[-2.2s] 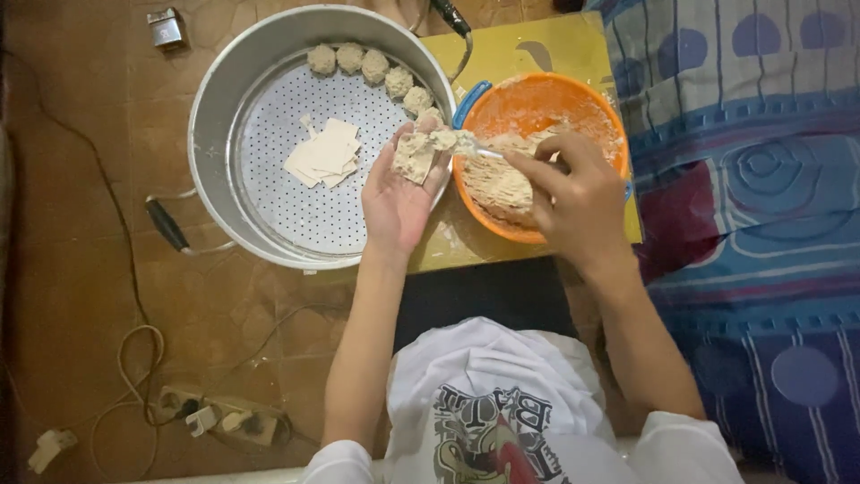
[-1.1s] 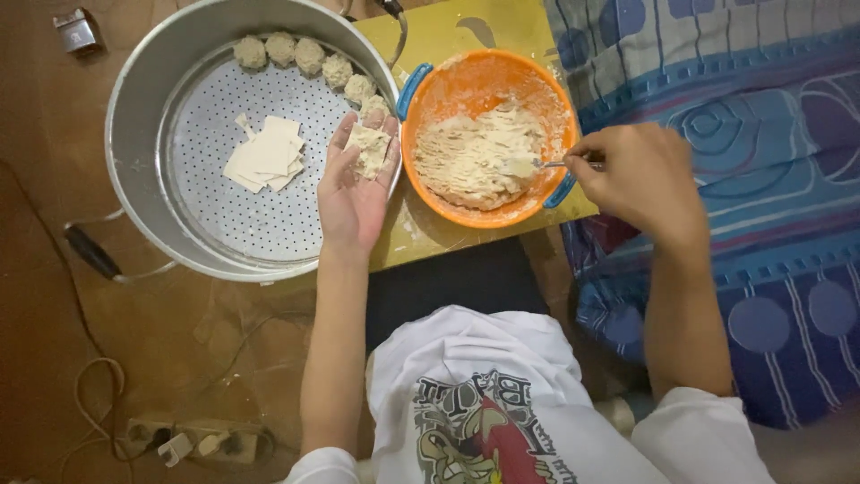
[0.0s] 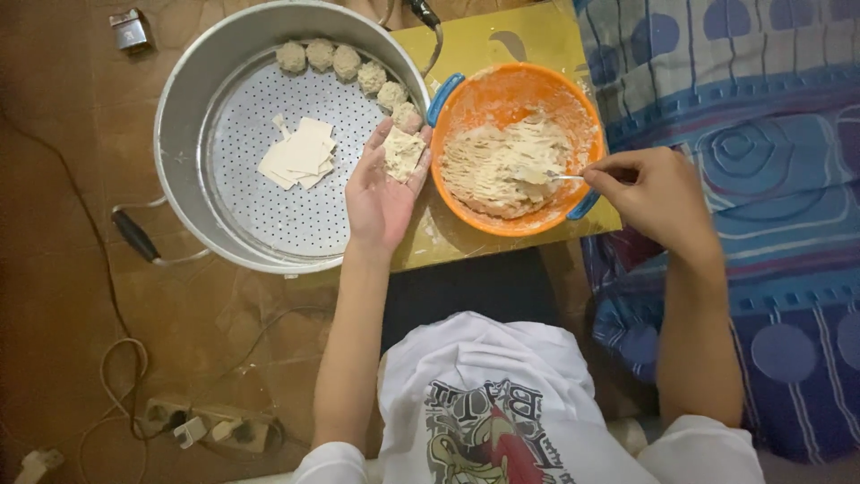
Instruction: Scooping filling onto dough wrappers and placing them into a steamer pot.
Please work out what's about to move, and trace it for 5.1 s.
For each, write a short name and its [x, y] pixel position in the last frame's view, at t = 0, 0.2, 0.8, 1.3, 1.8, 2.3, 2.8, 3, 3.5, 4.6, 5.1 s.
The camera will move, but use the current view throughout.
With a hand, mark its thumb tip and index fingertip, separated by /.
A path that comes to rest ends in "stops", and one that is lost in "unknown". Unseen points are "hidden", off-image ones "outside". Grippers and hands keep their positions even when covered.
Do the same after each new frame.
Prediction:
metal fork: [559, 176] [551, 142] [448, 174] [453, 176] [468, 156] [480, 157] [496, 144] [456, 165] [463, 167] [480, 160] [459, 163]
left hand: [382, 154]/[389, 119] [379, 152]/[387, 118] [385, 148]/[384, 119] [392, 151]/[382, 120] [394, 155]/[386, 115] [398, 156]/[381, 124] [387, 151]/[374, 118] [390, 151]/[382, 117] [380, 152]/[384, 126] [401, 155]/[385, 130] [404, 153]/[388, 130]
right hand: [594, 178]/[601, 168] [587, 159]/[585, 144] [494, 197]/[467, 180] [504, 195]/[473, 181] [528, 178]/[498, 165] [535, 166]/[508, 159] [535, 163]/[521, 152] [497, 186]/[483, 175] [508, 182]/[491, 175] [529, 184]/[510, 172] [508, 187]/[488, 176]

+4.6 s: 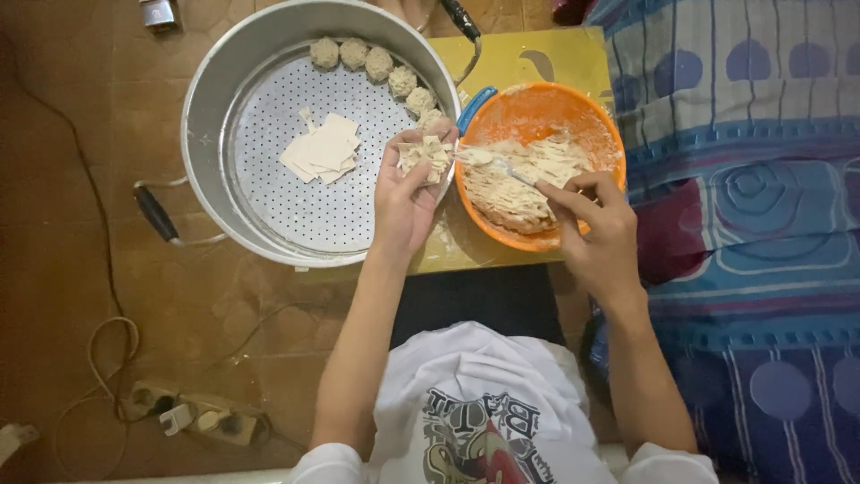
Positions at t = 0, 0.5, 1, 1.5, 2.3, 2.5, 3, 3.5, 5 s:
metal fork: [509, 171] [489, 172] [487, 174] [503, 171] [485, 184] [476, 187] [491, 177] [479, 181] [586, 197]
left hand: [430, 159]/[417, 133] [434, 158]/[421, 134] [430, 162]/[425, 135] [429, 159]/[410, 114] [421, 153]/[405, 112] [417, 156]/[407, 115] [397, 151]/[403, 122] [390, 148]/[398, 119] [403, 149]/[410, 124]
right hand: [555, 199]/[538, 185] [534, 200]/[517, 188] [536, 199]/[514, 186] [550, 199]/[532, 185] [530, 212]/[513, 198] [524, 211]/[504, 198] [533, 202]/[519, 190] [526, 206]/[507, 193] [617, 198]/[619, 206]

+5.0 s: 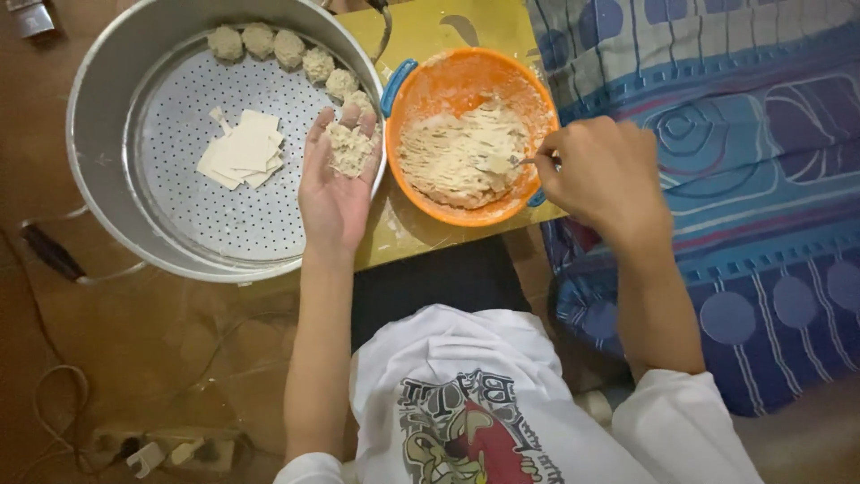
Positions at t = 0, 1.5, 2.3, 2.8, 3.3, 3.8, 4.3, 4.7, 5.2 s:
metal fork: [520, 161] [401, 162] [413, 163] [405, 168] [411, 162] [404, 151] [408, 152] [403, 168] [406, 162]
right hand: [549, 158]/[554, 165] [462, 174]/[425, 162] [472, 183]/[442, 172] [461, 183]/[430, 173] [467, 183]/[439, 172] [462, 173]/[432, 160] [465, 174]/[435, 162] [460, 186]/[431, 176] [466, 180]/[434, 169]

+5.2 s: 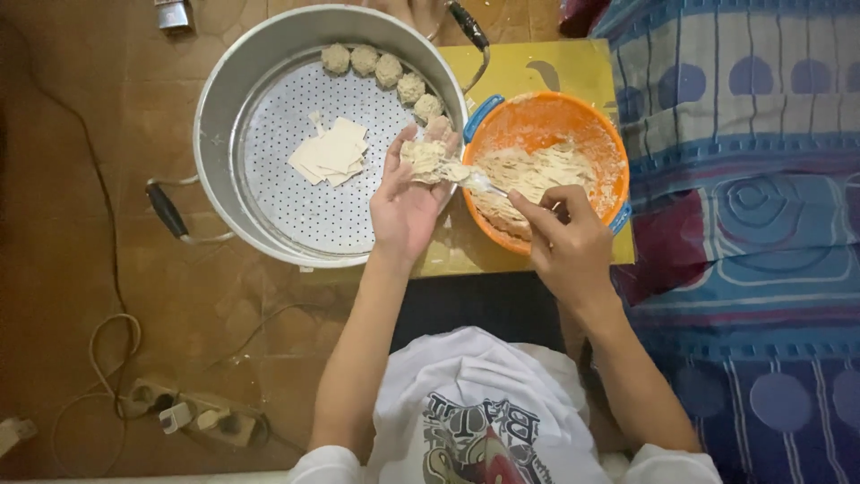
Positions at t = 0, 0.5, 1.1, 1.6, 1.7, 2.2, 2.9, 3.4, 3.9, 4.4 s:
metal fork: [485, 184] [497, 174] [474, 186] [474, 185] [469, 192] [486, 172] [480, 176] [463, 195] stops
left hand: [411, 163]/[409, 123] [402, 157]/[408, 132] [391, 148]/[409, 139] [384, 145]/[407, 138] [383, 147]/[409, 143] [390, 151]/[406, 138] [394, 158]/[404, 126] stops
right hand: [538, 211]/[510, 195] [545, 204]/[520, 185] [528, 215]/[497, 198] [530, 217]/[499, 197] [526, 220]/[494, 201] [540, 206]/[511, 188] [528, 215]/[500, 193] [514, 229]/[483, 209] [513, 241]/[479, 212] [516, 231]/[481, 208]

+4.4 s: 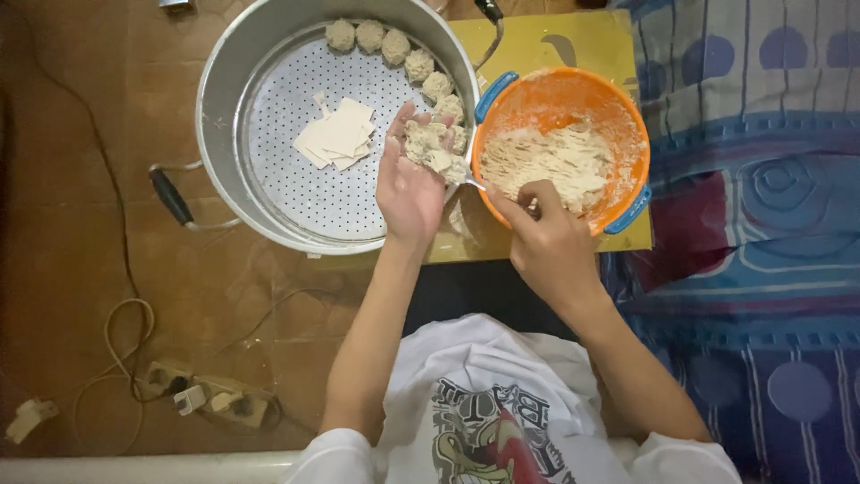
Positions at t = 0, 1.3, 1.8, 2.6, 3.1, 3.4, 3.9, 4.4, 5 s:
metal fork: [465, 177] [598, 171] [594, 176] [477, 173] [482, 177] [488, 179] [496, 179] [497, 166] [490, 167]
left hand: [390, 139]/[406, 103] [419, 140]/[419, 104] [416, 140]/[419, 108] [419, 140]/[422, 104] [435, 148]/[422, 106] [428, 145]/[418, 107] [424, 139]/[407, 110] [429, 144]/[407, 111] [394, 133]/[398, 108]
right hand: [522, 216]/[486, 192] [636, 170]/[633, 165] [624, 181]/[622, 174] [528, 204]/[498, 186] [539, 206]/[508, 189] [545, 210]/[523, 194] [542, 208]/[520, 196] [549, 195]/[524, 179] [541, 205]/[514, 184]

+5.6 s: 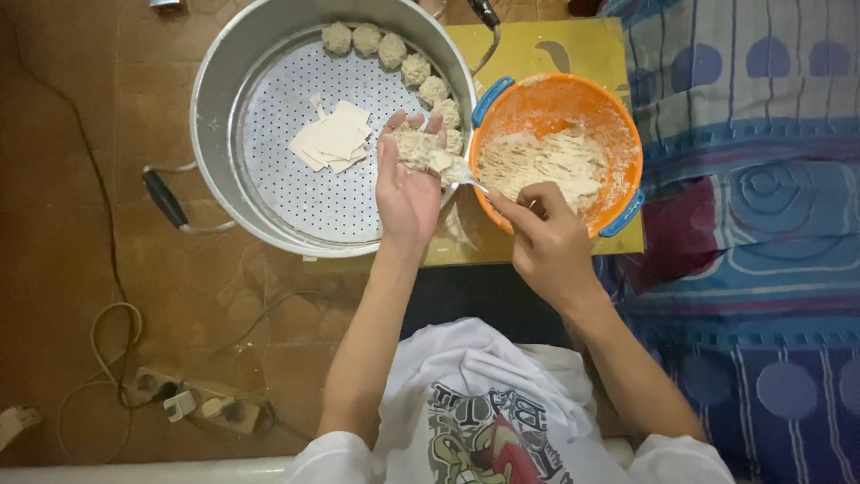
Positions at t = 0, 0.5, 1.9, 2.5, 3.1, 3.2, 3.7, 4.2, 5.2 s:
left hand: [385, 135]/[400, 111] [383, 137]/[398, 114] [382, 140]/[397, 113] [376, 134]/[402, 120] [372, 134]/[402, 121] [371, 133]/[403, 120] [372, 136]/[403, 120] [371, 133]/[403, 120] [363, 137]/[393, 119]
right hand: [523, 214]/[488, 192] [518, 214]/[484, 193] [534, 209]/[508, 198] [518, 212]/[485, 188] [511, 221]/[477, 191] [513, 223]/[478, 193] [506, 221]/[472, 195] [508, 219]/[469, 190] [521, 217]/[482, 195]

